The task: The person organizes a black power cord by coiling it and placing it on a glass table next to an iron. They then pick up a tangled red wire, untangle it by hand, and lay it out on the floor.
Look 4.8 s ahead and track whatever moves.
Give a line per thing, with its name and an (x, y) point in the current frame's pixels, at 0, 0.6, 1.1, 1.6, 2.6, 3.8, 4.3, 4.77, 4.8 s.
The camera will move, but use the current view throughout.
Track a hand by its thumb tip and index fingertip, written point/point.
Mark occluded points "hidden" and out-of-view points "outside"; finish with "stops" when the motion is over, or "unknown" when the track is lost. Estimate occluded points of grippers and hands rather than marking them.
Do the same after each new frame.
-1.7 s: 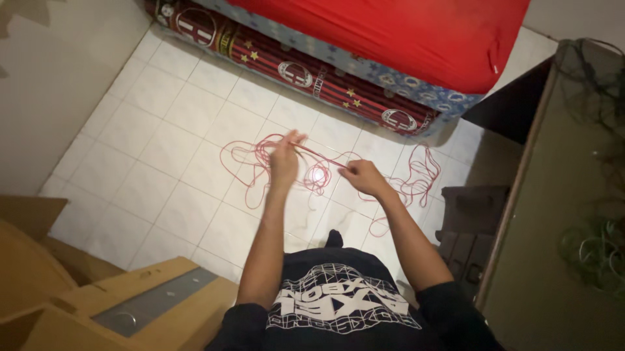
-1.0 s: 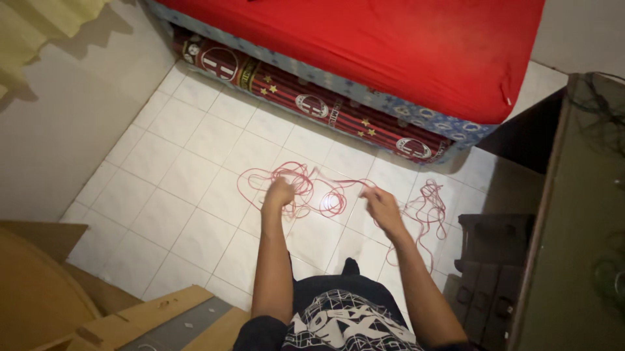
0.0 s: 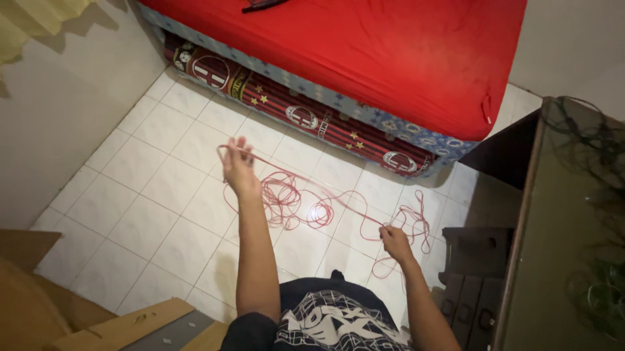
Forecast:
left hand: (236, 145)/(241, 141) (327, 177)/(331, 184) (242, 140)/(248, 134) (325, 182)/(331, 201) (292, 180)/(289, 191) (316, 169)/(308, 188) (312, 161)/(322, 169) (221, 139)/(227, 135) (210, 143)/(217, 138)
right hand: (379, 226)/(380, 236) (325, 189)/(328, 194) (384, 220)/(383, 224) (339, 180)/(339, 192) (362, 212)/(362, 220) (342, 174)/(342, 188) (317, 178)/(319, 191) (366, 203)/(367, 204) (372, 203)/(373, 204)

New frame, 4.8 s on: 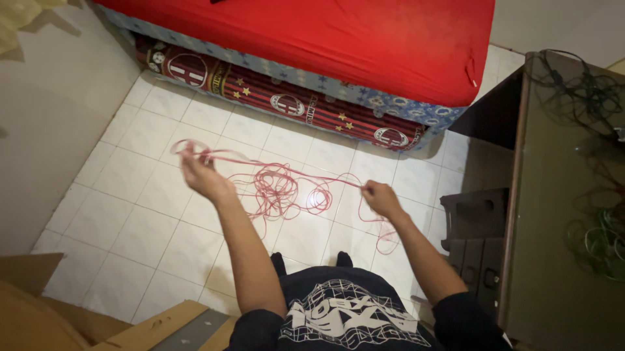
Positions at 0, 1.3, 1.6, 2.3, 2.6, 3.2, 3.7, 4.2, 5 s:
long red wire: (277, 185) (268, 185) (265, 193) (274, 186) (270, 187) (282, 185) (270, 184) (270, 205) (266, 211)
left hand: (188, 154)/(195, 147) (223, 113)/(233, 127) (313, 175)/(321, 179) (228, 115)/(236, 116) (307, 177)/(314, 191) (206, 91)/(217, 89) (317, 175)/(327, 190) (310, 156)/(315, 157) (320, 212)/(338, 230)
right hand: (364, 190)/(365, 191) (340, 172)/(341, 179) (315, 188)/(315, 192) (358, 186)/(355, 192) (316, 193)/(317, 196) (360, 195)/(362, 206) (323, 180)/(324, 185) (333, 219)/(336, 226) (352, 225)/(354, 231)

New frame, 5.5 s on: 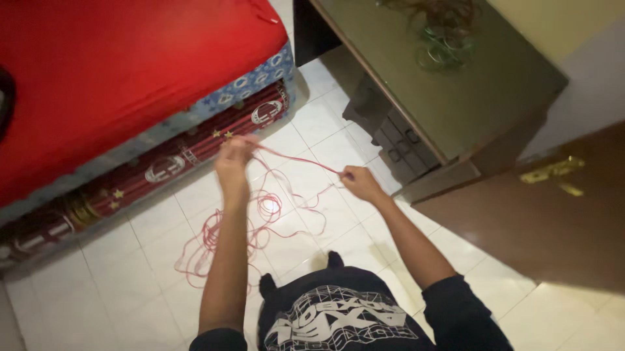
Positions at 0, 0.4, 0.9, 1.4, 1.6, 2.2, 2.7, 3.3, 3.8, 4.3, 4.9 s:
long red wire: (254, 216) (232, 214) (180, 196) (189, 198) (195, 198) (214, 214) (244, 215) (255, 236) (246, 227) (256, 236) (243, 231)
left hand: (239, 141)/(250, 141) (146, 147)/(177, 133) (279, 154)/(285, 153) (125, 88)/(139, 97) (97, 104)/(115, 112) (240, 145)/(242, 155) (122, 155)/(135, 168) (269, 162)/(253, 146) (191, 158)/(197, 152) (269, 182)/(256, 165) (159, 170)/(171, 169)
right hand: (343, 178)/(343, 178) (352, 144)/(348, 145) (284, 140)/(291, 146) (319, 139)/(322, 136) (320, 139)/(319, 137) (247, 130)/(261, 130) (317, 118)/(309, 121) (256, 142)/(272, 145) (310, 160)/(314, 164) (278, 177)/(289, 182) (321, 152)/(322, 152)

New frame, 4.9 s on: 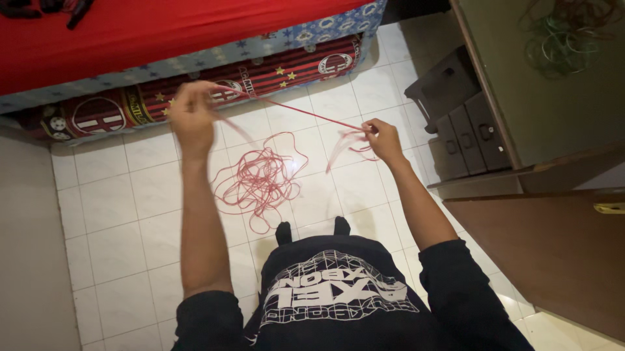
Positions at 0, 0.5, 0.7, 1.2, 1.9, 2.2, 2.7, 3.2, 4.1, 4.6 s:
long red wire: (262, 175) (266, 184) (249, 179) (268, 176) (251, 172) (280, 173) (269, 169) (270, 179) (271, 175) (265, 167)
left hand: (201, 86)/(212, 89) (278, 121)/(261, 104) (338, 152)/(333, 138) (225, 67)/(237, 75) (340, 143)/(328, 107) (332, 133)/(331, 138) (250, 110)/(255, 115) (297, 142)/(284, 119) (256, 93)/(266, 106) (166, 112)/(163, 114)
right hand: (365, 126)/(365, 126) (340, 129)/(337, 131) (340, 125)/(339, 133) (367, 140)/(365, 139) (351, 124)/(349, 122) (349, 153)/(358, 143) (411, 127)/(403, 133) (377, 123)/(366, 131) (410, 129)/(407, 135) (425, 120)/(423, 121)

